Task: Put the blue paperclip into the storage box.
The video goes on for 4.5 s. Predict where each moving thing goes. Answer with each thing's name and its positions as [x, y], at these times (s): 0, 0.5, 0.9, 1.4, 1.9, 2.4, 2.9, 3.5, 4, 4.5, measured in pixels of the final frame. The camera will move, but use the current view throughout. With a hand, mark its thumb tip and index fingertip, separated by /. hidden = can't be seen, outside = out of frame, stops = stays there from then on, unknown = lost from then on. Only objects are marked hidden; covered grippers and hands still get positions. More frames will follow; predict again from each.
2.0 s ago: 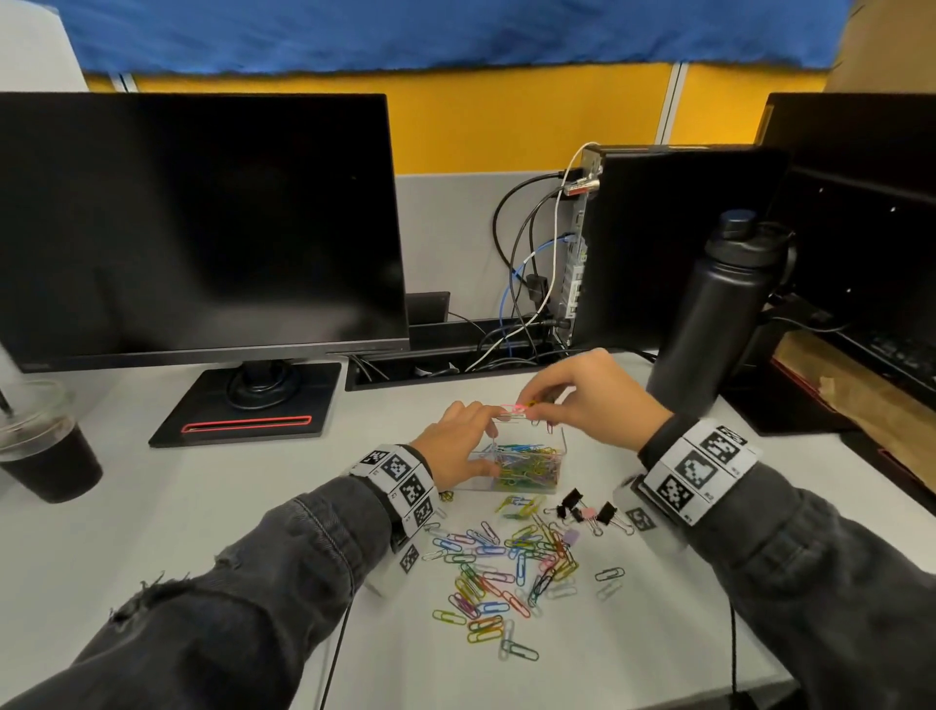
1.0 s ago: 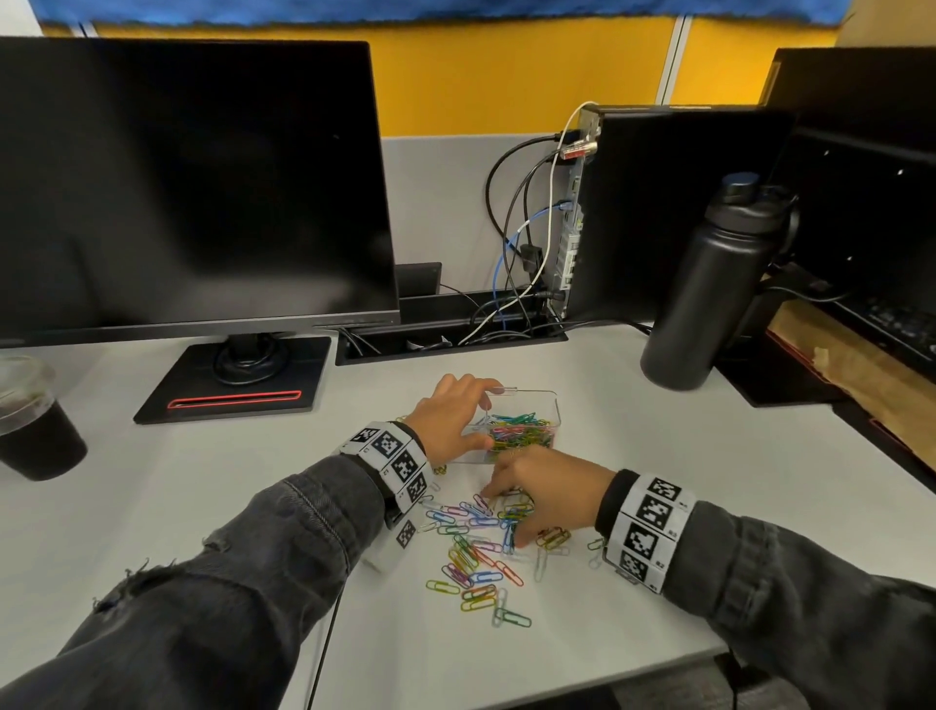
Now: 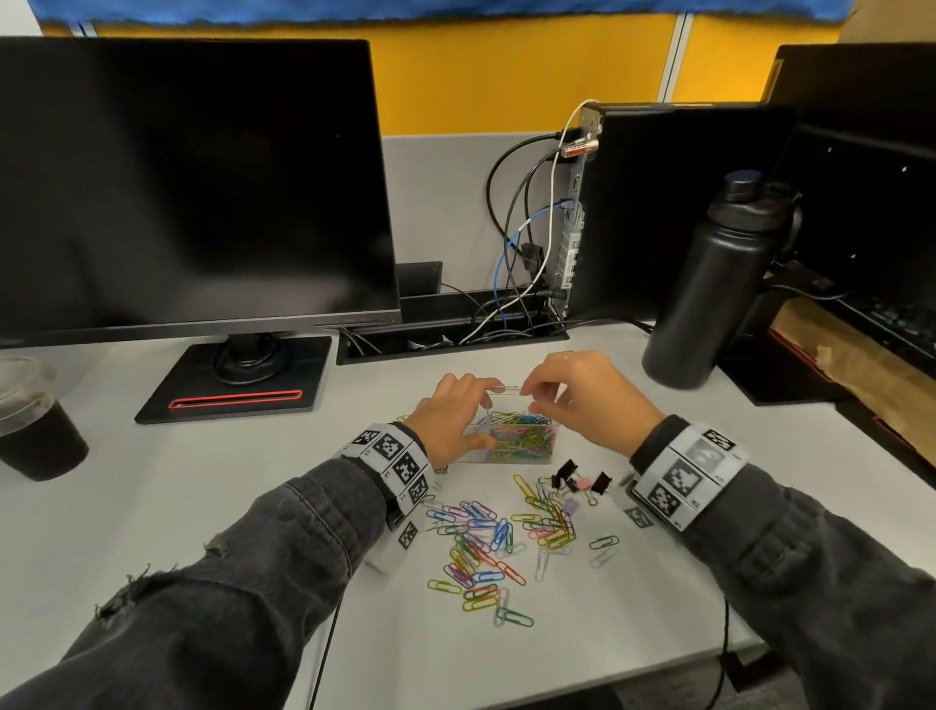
dark green paperclip: [603, 542] [603, 542] [603, 542] [603, 542] [603, 542] [603, 542] [601, 543] hidden hidden [577, 557]
right hand: [532, 404]/[522, 395] [568, 494]/[579, 487] [559, 483]/[545, 487] [546, 555]/[500, 493] [540, 516]/[539, 510] [520, 390]/[517, 381] [610, 535]/[604, 522] [537, 515]/[520, 475] [541, 522]/[540, 511] [531, 441]/[531, 447]

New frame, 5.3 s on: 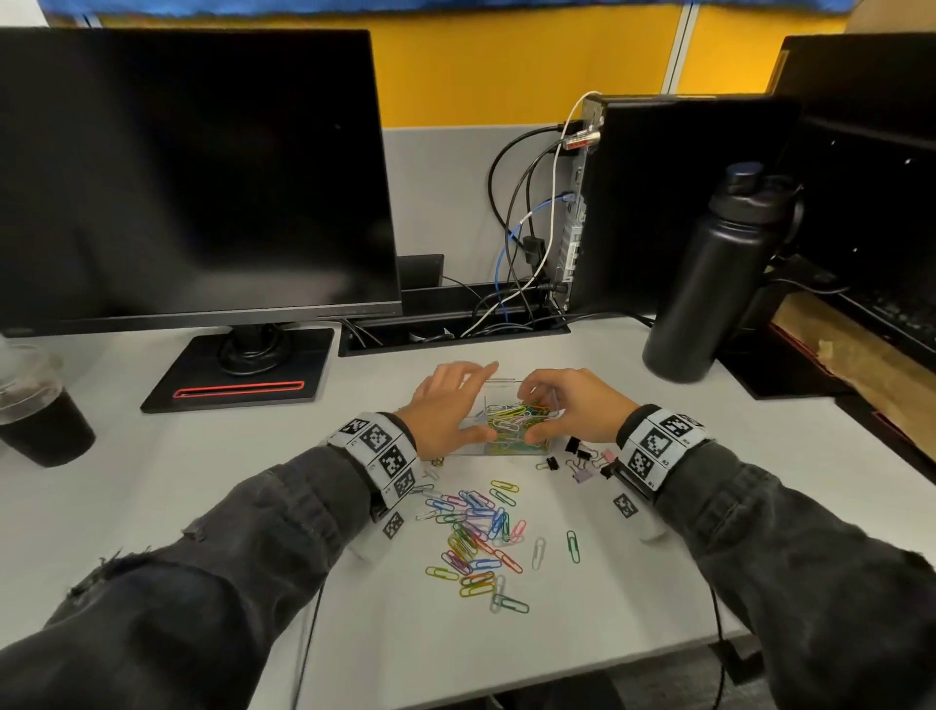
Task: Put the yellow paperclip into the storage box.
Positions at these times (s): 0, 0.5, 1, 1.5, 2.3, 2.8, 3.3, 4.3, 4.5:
left hand: [496, 430]/[496, 363] [499, 605]/[498, 473] [486, 516]/[488, 492] [481, 502]/[488, 491] [532, 407]/[542, 388] [529, 415]/[551, 381] [526, 437]/[549, 410] [553, 528]/[571, 523] [540, 540]/[567, 549]
right hand: [526, 437]/[520, 400] [527, 437]/[521, 402] [524, 436]/[518, 397] [543, 449]/[530, 380] [537, 445]/[530, 391] stops

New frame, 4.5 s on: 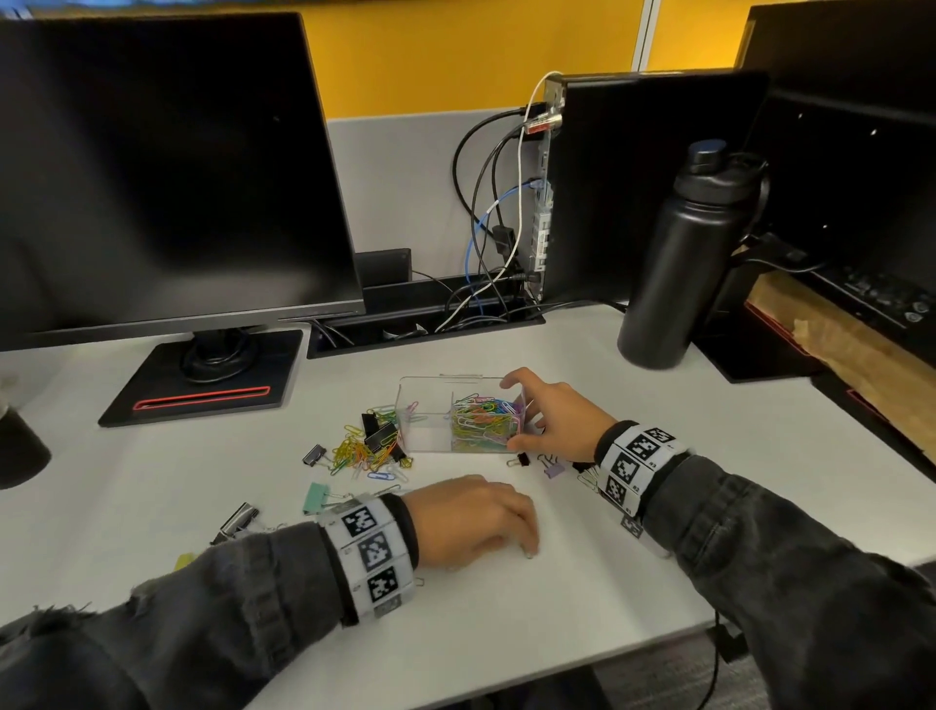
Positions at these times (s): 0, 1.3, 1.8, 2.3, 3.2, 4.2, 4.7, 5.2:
pink paperclip: [479, 528] [479, 528] [479, 528] [479, 528] [505, 509] [500, 544] stops
left hand: [508, 540]/[536, 548] [459, 547]/[449, 496] [453, 506]/[449, 493] [467, 457]/[465, 453] [504, 515]/[509, 500] [485, 494]/[485, 493] [501, 399]/[512, 379] [417, 595]/[410, 505]

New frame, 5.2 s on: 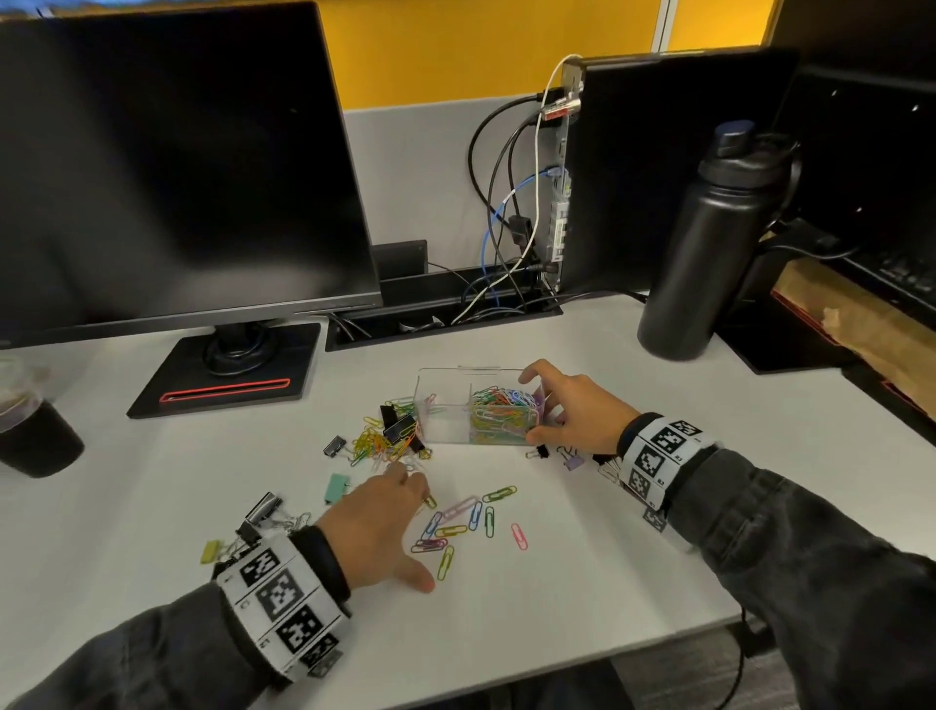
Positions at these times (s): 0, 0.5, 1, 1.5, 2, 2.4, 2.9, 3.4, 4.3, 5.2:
left hand: [438, 584]/[430, 495] [468, 500]/[464, 497] [512, 366]/[517, 364] [521, 533]/[516, 470] [506, 499]/[497, 485] [508, 382]/[506, 383] [527, 425]/[545, 412] [521, 525]/[530, 523] [442, 573]/[448, 473] [437, 556]/[454, 495]

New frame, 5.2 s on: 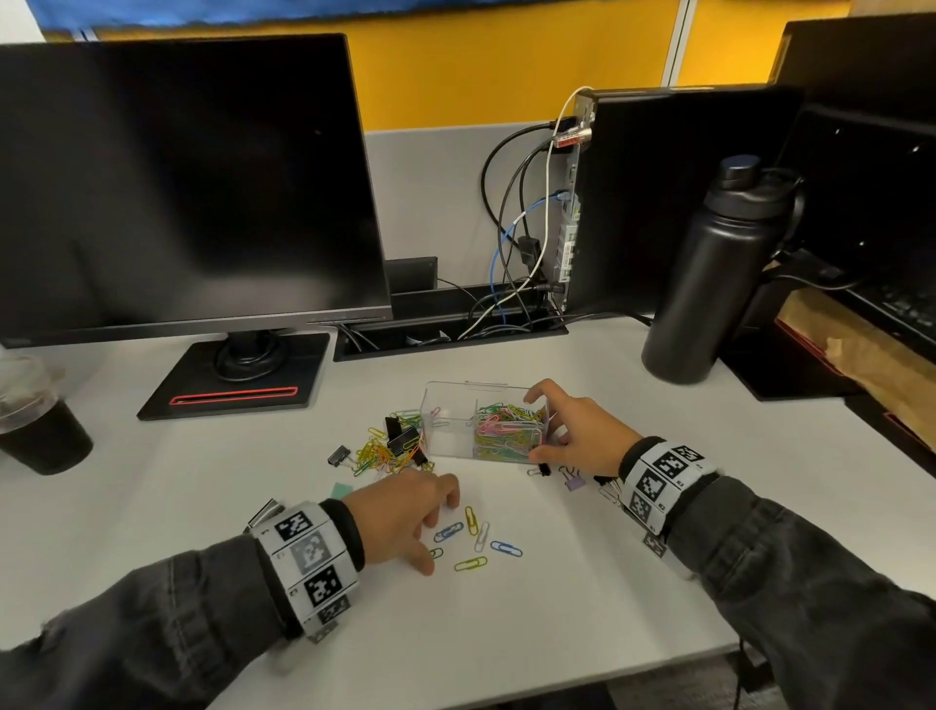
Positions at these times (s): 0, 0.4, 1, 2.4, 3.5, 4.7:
yellow paperclip: [469, 564] [469, 564] [469, 564] [479, 544] hidden hidden
left hand: [436, 570]/[455, 510] [459, 525]/[461, 513] [476, 522]/[489, 514] [490, 557]/[489, 529] [504, 538]/[498, 530] [394, 429]/[393, 423]
right hand: [531, 455]/[526, 405] [532, 455]/[526, 405] [531, 454]/[527, 405] [531, 453]/[526, 405] [530, 453]/[526, 405] [529, 454]/[522, 382]

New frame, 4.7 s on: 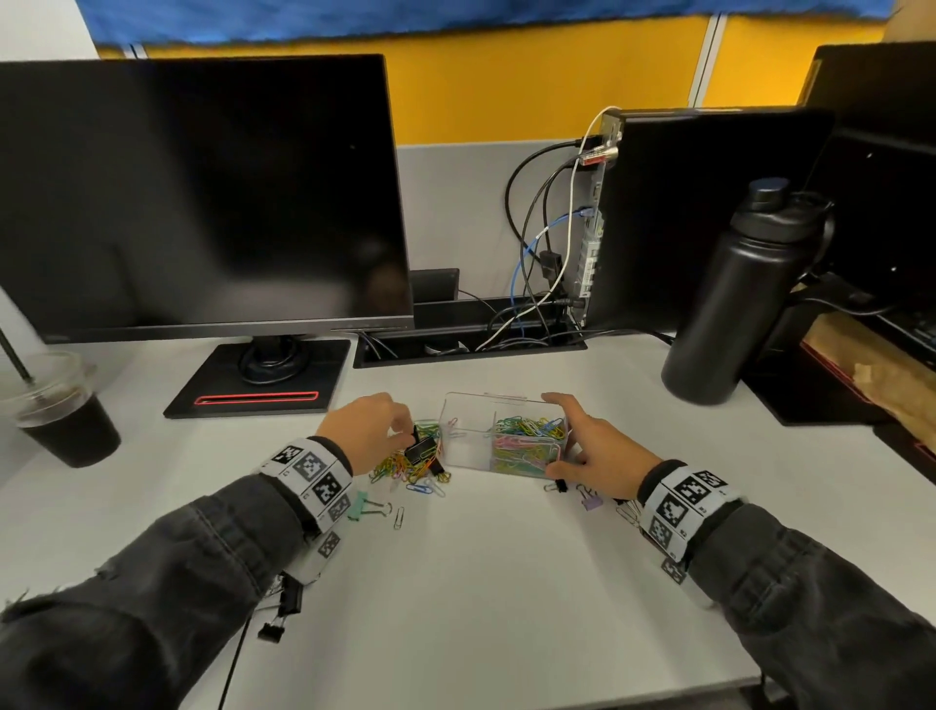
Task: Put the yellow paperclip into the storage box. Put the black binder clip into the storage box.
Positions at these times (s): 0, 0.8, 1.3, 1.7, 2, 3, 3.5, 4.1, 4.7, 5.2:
clear plastic storage box: [503, 435] [503, 435] [503, 435] [503, 435] [503, 435] [503, 435] [503, 435] [500, 436] [524, 384] [516, 395]
black binder clip: [436, 468] [436, 468] [436, 468] [437, 517] [504, 497] [511, 505] stops
mint green binder clip: [358, 505] [358, 505] [358, 505] [358, 505] [364, 505] [320, 517] hidden hidden hidden hidden
bunch of mostly yellow paperclips: [398, 468] [398, 468] [398, 468] [398, 468] [398, 468] [441, 526] [463, 556] [482, 555] stops
left hand: [413, 438]/[411, 432] [418, 455]/[417, 441] [317, 459]/[300, 442] [334, 468]/[341, 442] [366, 510]/[370, 494] [331, 479]/[337, 463] [381, 463]/[401, 454] [401, 446]/[434, 400] [480, 503]/[485, 440] [478, 540]/[494, 488]
right hand: [547, 469]/[541, 396] [548, 469]/[539, 407] [443, 506]/[432, 473] [427, 528]/[425, 508] [498, 502]/[499, 483] [413, 525]/[388, 494] [455, 575]/[432, 505] [520, 441]/[500, 386] [536, 394]/[532, 353] [524, 405]/[517, 356]

